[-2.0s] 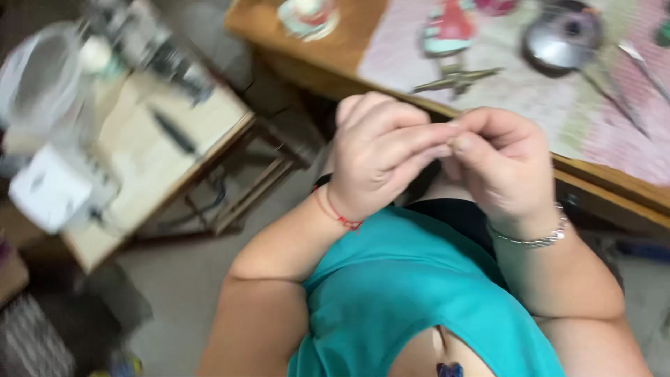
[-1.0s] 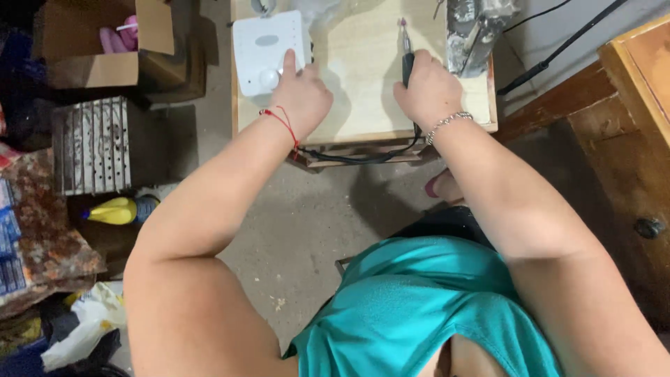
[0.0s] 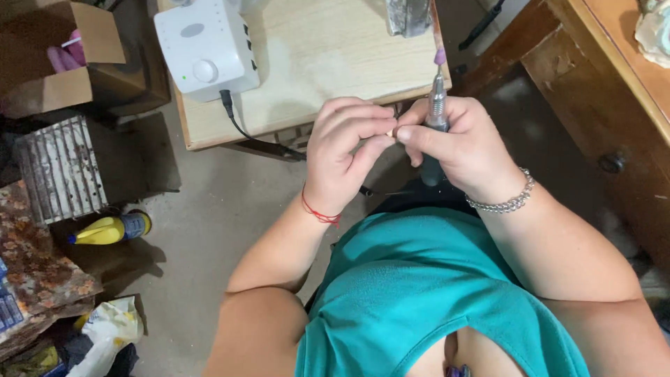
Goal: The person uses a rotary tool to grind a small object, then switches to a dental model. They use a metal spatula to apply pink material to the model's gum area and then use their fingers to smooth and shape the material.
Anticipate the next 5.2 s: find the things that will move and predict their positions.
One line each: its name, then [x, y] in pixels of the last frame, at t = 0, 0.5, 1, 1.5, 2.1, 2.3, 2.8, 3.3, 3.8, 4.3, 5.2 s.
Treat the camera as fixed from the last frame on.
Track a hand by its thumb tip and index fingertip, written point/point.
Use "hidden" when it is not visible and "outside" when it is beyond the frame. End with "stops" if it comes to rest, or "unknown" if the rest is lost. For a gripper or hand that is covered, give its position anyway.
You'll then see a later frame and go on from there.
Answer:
rotary tool handpiece with purple bit: [437, 117] [451, 134] [449, 139] [427, 140] stops
small artificial tooth: [390, 133] [408, 153] [408, 158] [388, 148] [398, 143] stops
left hand: [394, 136]/[395, 125] [413, 153]/[404, 152] [413, 156]/[403, 154] [393, 155]/[384, 148] [402, 149]/[393, 142] [404, 144]/[395, 140] stops
right hand: [399, 134]/[401, 130] [410, 154]/[417, 150] [408, 156]/[416, 157] [409, 147]/[412, 144] [397, 150]/[431, 152] [399, 145]/[434, 149] [401, 146]/[430, 145] [398, 145]/[432, 146] [399, 150]/[434, 144] [397, 149]/[433, 141] [399, 148]/[429, 139]

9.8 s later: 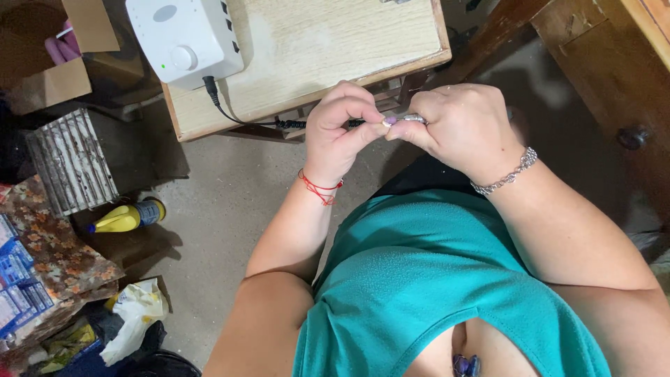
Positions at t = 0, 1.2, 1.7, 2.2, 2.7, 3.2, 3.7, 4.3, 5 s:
rotary tool handpiece with purple bit: [415, 118] [414, 118] [413, 120] [412, 120] [413, 119] [415, 119] [416, 118] [416, 119] [435, 99]
right hand: [388, 125]/[421, 121] [387, 126]/[422, 120] [386, 126]/[422, 121] [386, 127]/[423, 121] [387, 128]/[419, 121] [390, 124]/[420, 121] [390, 125]/[422, 118] [388, 129]/[423, 117] [398, 120]/[401, 116]

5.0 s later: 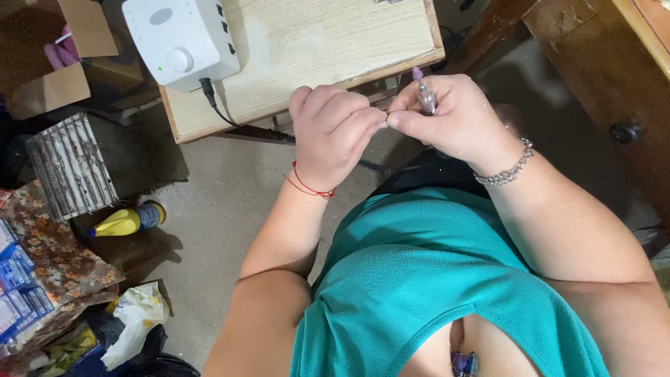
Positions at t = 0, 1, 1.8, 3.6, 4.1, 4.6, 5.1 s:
rotary tool handpiece with purple bit: [427, 99] [417, 91] [427, 79] [332, 21] stops
left hand: [384, 114]/[381, 119] [328, 98]/[325, 110] [232, 47]/outside [417, 202]/[424, 113] [355, 135]/[362, 105] outside outside
right hand: [391, 121]/[395, 117] [394, 102]/[403, 100] [393, 88]/[393, 84] [344, 147]/[322, 126] [431, 185]/[418, 154] outside outside

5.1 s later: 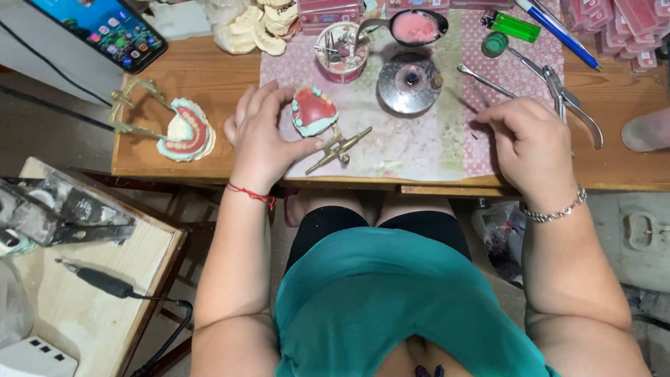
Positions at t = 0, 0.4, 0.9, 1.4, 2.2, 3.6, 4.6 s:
upper dental model with pink wax palate on brass articulator: [313, 111] [316, 114] [348, 109] [365, 107] [362, 109] [356, 104] [373, 124]
metal wax spatula with pointed end: [471, 108] [477, 108] [469, 93] [461, 89] [464, 59] [467, 59] [470, 82]
left hand: [323, 147]/[297, 97] [325, 142]/[306, 100] [352, 140]/[339, 96] [363, 135]/[358, 105] [354, 135]/[353, 115] [350, 132]/[354, 98] [364, 150]/[373, 113]
right hand: [497, 121]/[483, 120] [454, 105]/[457, 99] [485, 89]/[470, 93] [481, 86]/[465, 89] [468, 56]/[464, 53] [491, 52]/[472, 56] [489, 76]/[473, 77]

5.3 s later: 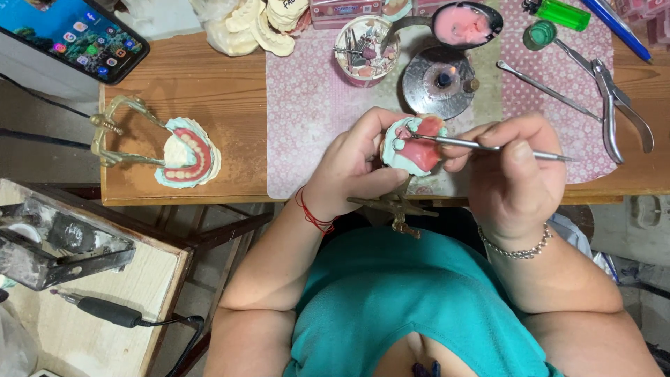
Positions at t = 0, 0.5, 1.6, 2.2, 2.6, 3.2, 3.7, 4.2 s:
metal wax spatula with pointed end: [487, 147] [473, 175] [462, 178] [445, 180] stops
right hand: [513, 145]/[490, 141] [486, 191]/[468, 177] [471, 195]/[452, 184] [449, 195]/[433, 185] [453, 209]/[436, 189] [461, 213]/[442, 187] [462, 207]/[442, 182] [462, 206]/[443, 182]

